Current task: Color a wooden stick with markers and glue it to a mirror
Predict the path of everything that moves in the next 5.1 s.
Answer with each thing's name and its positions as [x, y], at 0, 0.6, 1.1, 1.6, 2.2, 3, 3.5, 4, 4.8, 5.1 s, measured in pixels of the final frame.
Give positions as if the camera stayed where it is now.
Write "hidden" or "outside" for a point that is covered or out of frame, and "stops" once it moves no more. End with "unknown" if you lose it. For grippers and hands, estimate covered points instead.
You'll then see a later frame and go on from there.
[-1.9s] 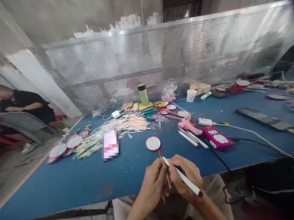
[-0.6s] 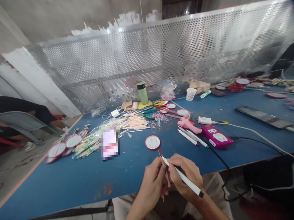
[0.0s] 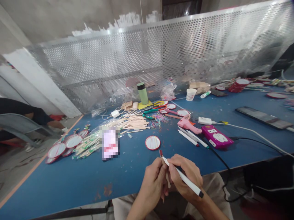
white marker with black end: [183, 177] [185, 176] [183, 179] [183, 178] [185, 177] [184, 179] [184, 179] [185, 178] [186, 172] [185, 175]

